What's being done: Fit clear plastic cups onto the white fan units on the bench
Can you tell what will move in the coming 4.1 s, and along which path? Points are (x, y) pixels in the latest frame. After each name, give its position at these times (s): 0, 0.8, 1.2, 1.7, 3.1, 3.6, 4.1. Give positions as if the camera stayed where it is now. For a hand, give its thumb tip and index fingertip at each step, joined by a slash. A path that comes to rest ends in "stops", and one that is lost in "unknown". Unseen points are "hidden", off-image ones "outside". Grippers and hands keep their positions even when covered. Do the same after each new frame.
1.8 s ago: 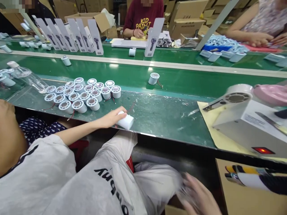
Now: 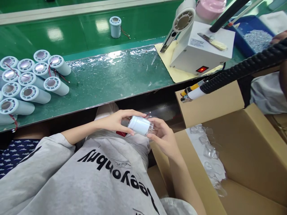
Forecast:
white cylindrical fan unit: (139, 125) (140, 128) (140, 129) (140, 126) hidden (94, 28) (94, 28)
clear plastic cup: (150, 127) (148, 132) (146, 131) (143, 127) hidden (95, 30) (95, 30)
white cylindrical fan unit: hidden hidden hidden hidden hidden (47, 67) (95, 99)
right hand: (145, 133)/(147, 121) (154, 122)/(146, 127) (151, 119)/(138, 132) (142, 139)/(145, 123) (210, 161)/(209, 162) unknown

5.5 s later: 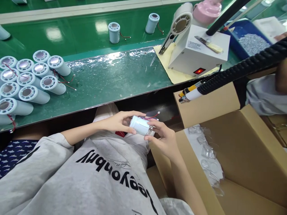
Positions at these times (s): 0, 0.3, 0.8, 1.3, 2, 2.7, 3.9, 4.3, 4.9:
white cylindrical fan unit: (139, 125) (139, 128) (139, 130) (139, 130) (139, 130) (140, 129) (103, 34) stops
clear plastic cup: (150, 130) (150, 130) (150, 132) (148, 134) (145, 132) (142, 130) (103, 36) stops
left hand: (137, 135)/(147, 117) (135, 139)/(149, 119) (136, 141)/(149, 122) (134, 142)/(149, 123) (135, 140)/(146, 124) (134, 139)/(147, 118) (89, 33)/(77, 26) (69, 75)/(56, 66) (99, 75)/(106, 89)
right hand: (142, 136)/(145, 125) (144, 136)/(147, 124) (148, 132)/(146, 124) (151, 123)/(145, 128) (149, 119)/(136, 137) (142, 137)/(143, 124) unknown

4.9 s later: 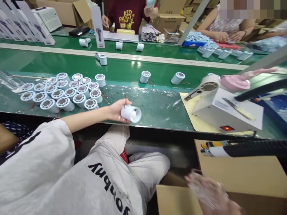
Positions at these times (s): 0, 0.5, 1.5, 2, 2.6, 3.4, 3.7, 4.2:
white cylindrical fan unit: (131, 113) (146, 151) (156, 154) (155, 158) (155, 160) (154, 161) (154, 162) (159, 158)
clear plastic cup: (203, 188) (167, 158) (167, 165) (166, 168) (165, 166) (161, 169) (160, 168) (162, 162)
left hand: (134, 102)/(134, 112) (157, 149)/(154, 152) (152, 164)/(163, 148) (149, 171)/(166, 154) (147, 171)/(166, 158) (145, 171)/(166, 159) (147, 170)/(164, 160) (154, 163)/(165, 149)
right hand: (218, 186)/(197, 176) (160, 159)/(157, 146) (156, 166)/(159, 156) (158, 171)/(164, 159) (164, 166)/(162, 158) (172, 161)/(157, 163) (170, 157)/(150, 167) (154, 168)/(165, 160)

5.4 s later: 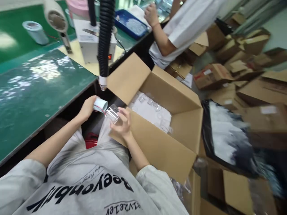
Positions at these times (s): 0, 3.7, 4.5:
white cylindrical fan unit: (100, 105) (135, 168) (103, 113)
left hand: (101, 99)/(101, 103) (149, 136)/(156, 118) (104, 106)/(108, 110)
right hand: (112, 122)/(119, 115) (136, 172)/(132, 167) (139, 122)/(137, 120)

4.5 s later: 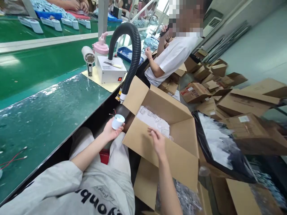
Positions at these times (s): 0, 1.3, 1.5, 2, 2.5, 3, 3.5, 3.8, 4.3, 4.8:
white cylindrical fan unit: (118, 122) (114, 112) (117, 115) (115, 124) (105, 133) (100, 139) (100, 142) (100, 144) (100, 147) (100, 149)
clear plastic cup: hidden (143, 112) (147, 108) (127, 120) (112, 131) (105, 137) (107, 140) (108, 142) stops
left hand: (119, 116)/(123, 120) (116, 110)/(117, 109) (116, 106)/(119, 108) (122, 115)/(120, 121) (112, 140)/(108, 127) (104, 148)/(102, 129) (103, 154)/(103, 130) (103, 156)/(103, 132) (102, 161)/(104, 135) (102, 162)/(103, 136)
right hand: (149, 129)/(146, 129) (141, 106)/(141, 107) (146, 104)/(144, 107) (127, 126)/(123, 118) (111, 136)/(113, 137) (111, 137)/(106, 136) (108, 149)/(105, 140) (107, 152)/(106, 141) (107, 150)/(105, 139) (106, 145)/(105, 139)

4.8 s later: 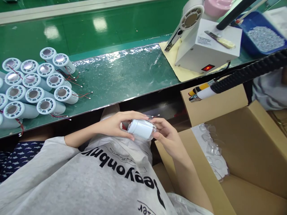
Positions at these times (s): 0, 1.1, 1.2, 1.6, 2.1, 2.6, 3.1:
white cylindrical fan unit: (141, 129) (140, 128) (140, 126) (141, 129) (137, 131) (130, 129) (119, 120)
clear plastic cup: (151, 130) (146, 130) (145, 127) (144, 130) (139, 132) (132, 130) (121, 120)
left hand: (136, 142)/(152, 120) (136, 139)/(147, 120) (137, 137)/(145, 117) (135, 142)/(149, 118) (132, 143)/(143, 117) (131, 143)/(142, 118) (126, 132)/(135, 115)
right hand: (151, 131)/(149, 123) (150, 121)/(141, 131) (148, 126)/(146, 123) (146, 141)/(147, 119) (140, 140)/(141, 125) (140, 143)/(143, 115) (129, 136)/(138, 115)

